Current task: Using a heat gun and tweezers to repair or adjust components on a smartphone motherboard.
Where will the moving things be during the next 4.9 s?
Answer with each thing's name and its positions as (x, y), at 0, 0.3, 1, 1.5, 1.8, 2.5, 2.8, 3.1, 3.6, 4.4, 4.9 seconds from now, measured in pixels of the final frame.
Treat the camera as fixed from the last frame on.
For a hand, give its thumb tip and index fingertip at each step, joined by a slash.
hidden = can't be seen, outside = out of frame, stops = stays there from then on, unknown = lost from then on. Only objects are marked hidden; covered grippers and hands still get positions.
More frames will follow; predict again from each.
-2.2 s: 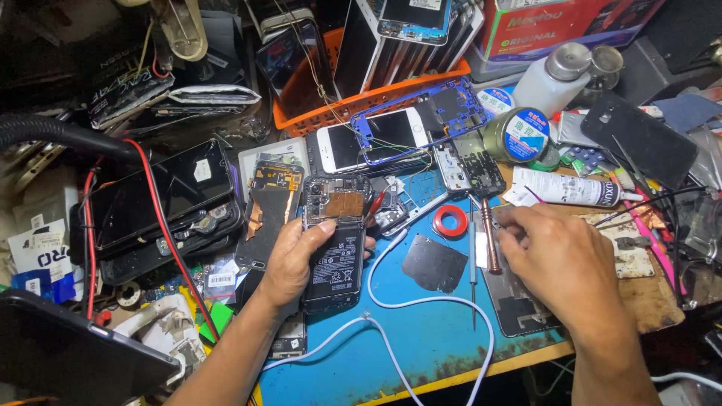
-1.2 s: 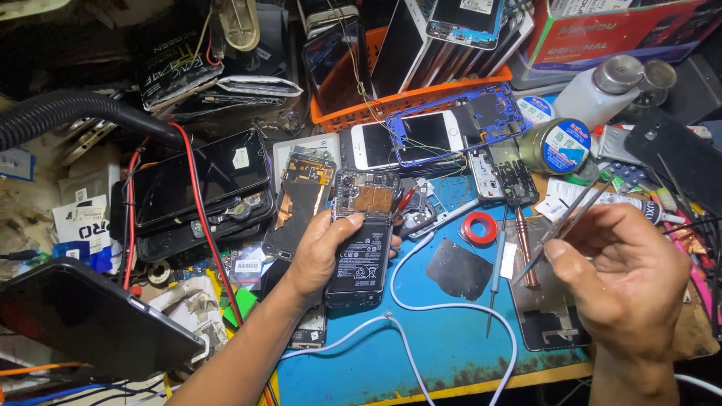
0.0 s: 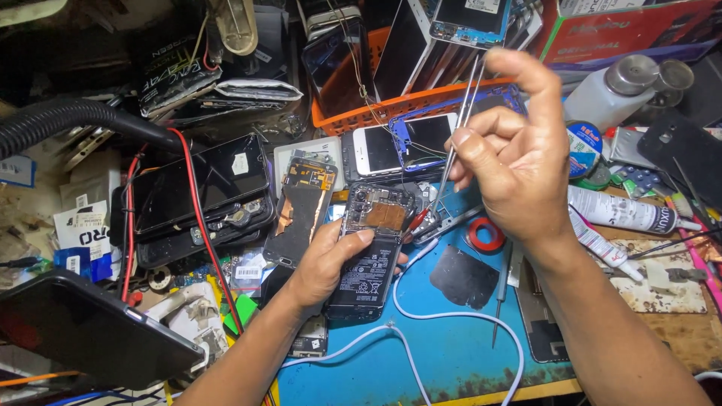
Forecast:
opened smartphone with exposed black battery: (370, 255) (371, 253) (370, 255) (370, 255) (371, 256) (378, 261) (378, 261) (367, 253) (354, 247) (356, 244) (345, 236)
perforated metal tweezers: (460, 126) (469, 134) (502, 146) (481, 137) (479, 137) (462, 134) (466, 135) (501, 118) (478, 143) (437, 171) (444, 184)
phone motherboard with copper shield: (380, 212) (382, 212) (379, 212) (380, 213) (381, 214) (391, 227) (391, 227) (376, 210) (356, 192) (358, 197) (343, 190)
left hand: (371, 231)/(397, 245) (372, 232)/(397, 245) (371, 231)/(398, 252) (371, 233)/(398, 237) (372, 235)/(399, 237) (379, 249)/(404, 234) (379, 250)/(405, 239) (365, 232)/(397, 247) (346, 212)/(391, 229) (354, 220)/(384, 221) (342, 217)/(370, 208)
right hand: (459, 131)/(495, 62) (475, 140)/(477, 92) (472, 136)/(447, 153) (441, 161)/(450, 122) (435, 167)/(448, 103) (429, 182)/(428, 126) (429, 185)/(436, 156) (460, 143)/(471, 121) (429, 182)/(442, 148) (413, 194)/(411, 177) (414, 199)/(409, 186)

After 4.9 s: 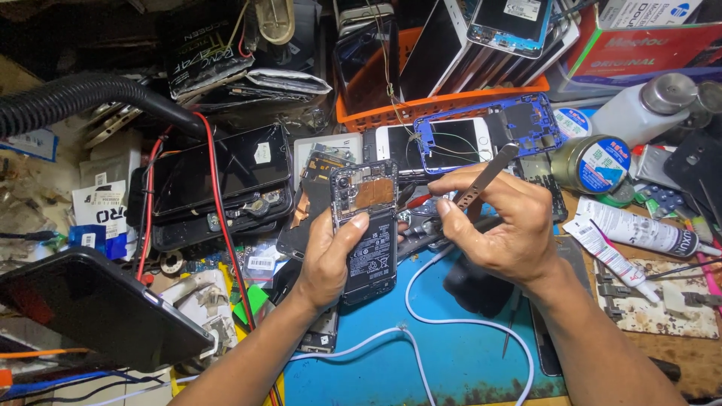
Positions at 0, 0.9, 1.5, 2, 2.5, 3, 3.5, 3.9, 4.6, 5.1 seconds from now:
opened smartphone with exposed black battery: (367, 235) (368, 236) (371, 239) (372, 240) (369, 238) (370, 239) (373, 241) (380, 249) (375, 244) (375, 244)
perforated metal tweezers: (474, 189) (487, 180) (519, 173) (450, 184) (446, 183) (495, 150) (520, 172) (505, 184) (491, 190) (490, 190)
phone motherboard with copper shield: (368, 188) (371, 191) (374, 193) (375, 193) (370, 189) (374, 191) (377, 194) (393, 208) (384, 198) (382, 199)
left hand: (366, 215)/(393, 208) (365, 215)/(394, 212) (370, 217)/(398, 223) (372, 220)/(391, 229) (362, 210)/(383, 216) (367, 217)/(388, 226) (371, 218)/(398, 224) (383, 230)/(412, 227) (354, 213)/(404, 228) (370, 223)/(406, 233)
right hand: (442, 202)/(437, 188) (449, 191)/(445, 174) (455, 180)/(460, 165) (438, 186)/(434, 183) (437, 188)/(441, 197) (476, 162)/(460, 163) (467, 180)/(476, 152) (462, 184)/(474, 170) (452, 200)/(454, 183) (452, 201)/(451, 184)

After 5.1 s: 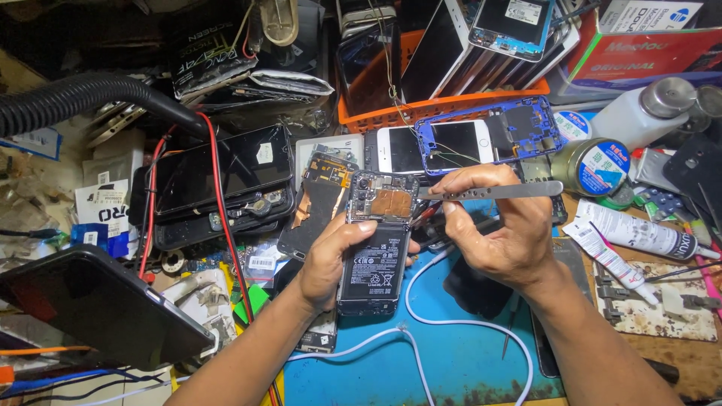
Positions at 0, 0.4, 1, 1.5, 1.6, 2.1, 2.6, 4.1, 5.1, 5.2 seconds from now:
perforated metal tweezers: (491, 192) (488, 195) (484, 199) (497, 189) (496, 187) (502, 181) (503, 178) hidden (448, 282) (448, 282)
phone motherboard with copper shield: (384, 200) (384, 200) (382, 199) (378, 197) (378, 196) (374, 196) (373, 196) (371, 189) (380, 197) (384, 198)
left hand: (371, 224)/(407, 234) (371, 225)/(405, 232) (371, 223)/(405, 231) (365, 220)/(405, 232) (365, 220)/(405, 229) (366, 218)/(400, 231) (368, 218)/(395, 223) (319, 190)/(396, 204) (344, 204)/(395, 213) (351, 210)/(391, 201)
right hand: (452, 202)/(452, 185) (452, 204)/(451, 189) (449, 206)/(448, 194) (450, 200)/(455, 184) (451, 199)/(455, 182) (453, 195)/(464, 178) (451, 196)/(463, 176) (449, 253)/(441, 248) (428, 196)/(425, 183) (419, 184)/(415, 161)

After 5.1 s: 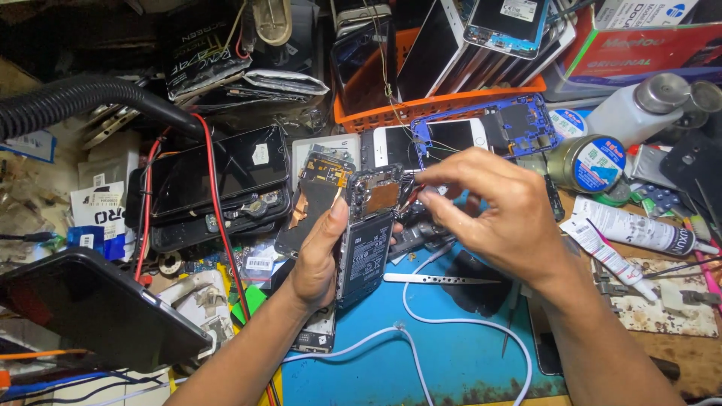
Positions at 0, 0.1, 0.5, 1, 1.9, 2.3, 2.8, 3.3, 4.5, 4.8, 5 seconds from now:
opened smartphone with exposed black battery: (368, 237) (370, 237) (369, 238) (367, 239) (369, 242) (370, 243) (372, 246) (379, 249) (369, 245) stops
perforated metal tweezers: (440, 279) (440, 279) (440, 279) (440, 279) (440, 279) (440, 279) (440, 279) (440, 279) (444, 268) (460, 227) (468, 213)
phone motherboard with copper shield: (377, 195) (380, 197) (380, 198) (379, 200) (380, 200) (384, 201) (386, 200) (388, 207) (370, 199) stops
left hand: (340, 203)/(392, 211) (347, 209)/(388, 199) (352, 211)/(392, 200) (342, 204)/(392, 203) (374, 215)/(397, 207) (378, 223)/(399, 210) (377, 221)/(382, 192) (384, 229)/(385, 194) (377, 218)/(375, 200) (378, 219)/(376, 201) (370, 214)/(373, 207)
right hand: (424, 193)/(420, 181) (414, 182)/(410, 159) (405, 182)/(408, 169) (404, 182)/(404, 164) (412, 185)/(406, 177) (421, 188)/(414, 178) (424, 187)/(416, 177) (424, 189)/(413, 181) (459, 277)/(448, 266) (468, 240)/(474, 229) (483, 233)/(478, 208)

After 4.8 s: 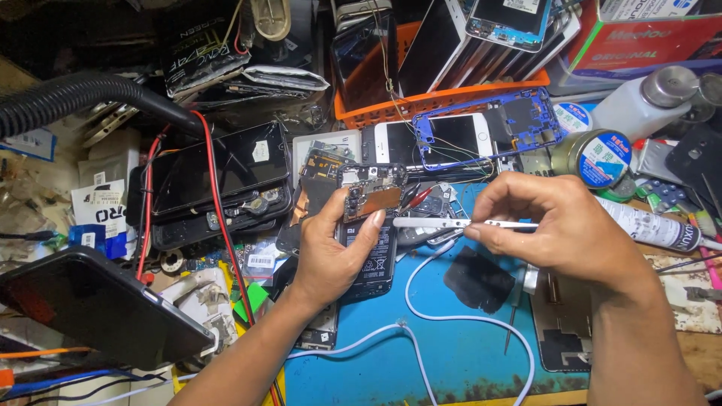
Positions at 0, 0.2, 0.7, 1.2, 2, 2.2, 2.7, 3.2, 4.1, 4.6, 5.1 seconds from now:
perforated metal tweezers: (463, 223) (471, 209) (457, 199) (439, 215) (450, 213) (452, 214) (450, 215) (441, 217) (447, 217) (433, 214) (428, 216)
left hand: (380, 216)/(378, 197) (371, 211)/(375, 203) (370, 205)/(373, 210) (374, 206)/(372, 190) (387, 219)/(380, 196) (389, 221)/(376, 185) (389, 221)/(381, 178) (400, 226)/(398, 200) stops
right hand: (470, 236)/(476, 226) (486, 229)/(480, 204) (454, 211)/(435, 177) (440, 218)/(440, 217) (439, 216)/(444, 211) (438, 217)/(446, 211) (436, 221)/(445, 212) (421, 224)/(431, 215) (435, 219)/(439, 210) (435, 216)/(437, 210) (433, 216)/(434, 213)

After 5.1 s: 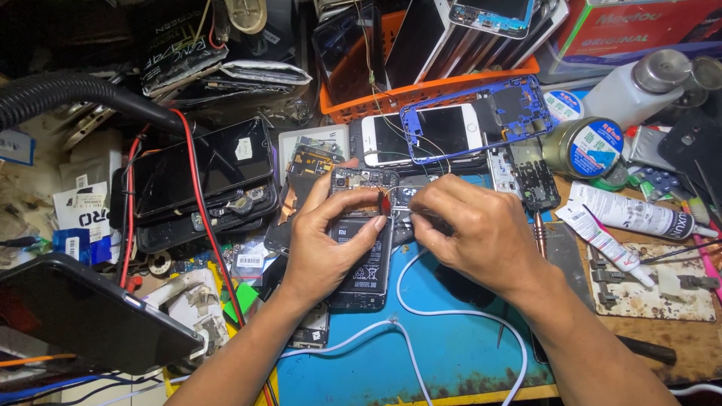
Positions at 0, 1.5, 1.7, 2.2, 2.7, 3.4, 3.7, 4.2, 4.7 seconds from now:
opened smartphone with exposed black battery: (361, 241) (359, 239) (359, 239) (359, 239) (359, 240) (364, 249) (362, 253) (359, 237) (349, 203)
perforated metal tweezers: (412, 211) (411, 217) (410, 217) (411, 220) (427, 223) (438, 229) (443, 232) (454, 238) hidden
phone motherboard with copper shield: (359, 202) (356, 199) (354, 198) (353, 197) (354, 198) (360, 197) (358, 197) (450, 121) hidden
left hand: (381, 219)/(382, 197) (380, 216)/(373, 188) (376, 217)/(370, 190) (375, 215)/(369, 189) (377, 217)/(371, 191) (360, 228)/(323, 144) (365, 222)/(321, 141) (354, 212)/(341, 150) (336, 179)/(313, 123)
right hand: (419, 211)/(419, 207) (406, 217)/(410, 217) (404, 218)/(406, 216) (403, 219)/(405, 216) (421, 220)/(426, 218) (353, 224)/(351, 157) (347, 214)/(347, 161) (436, 154)/(465, 83) (403, 259)/(388, 208)

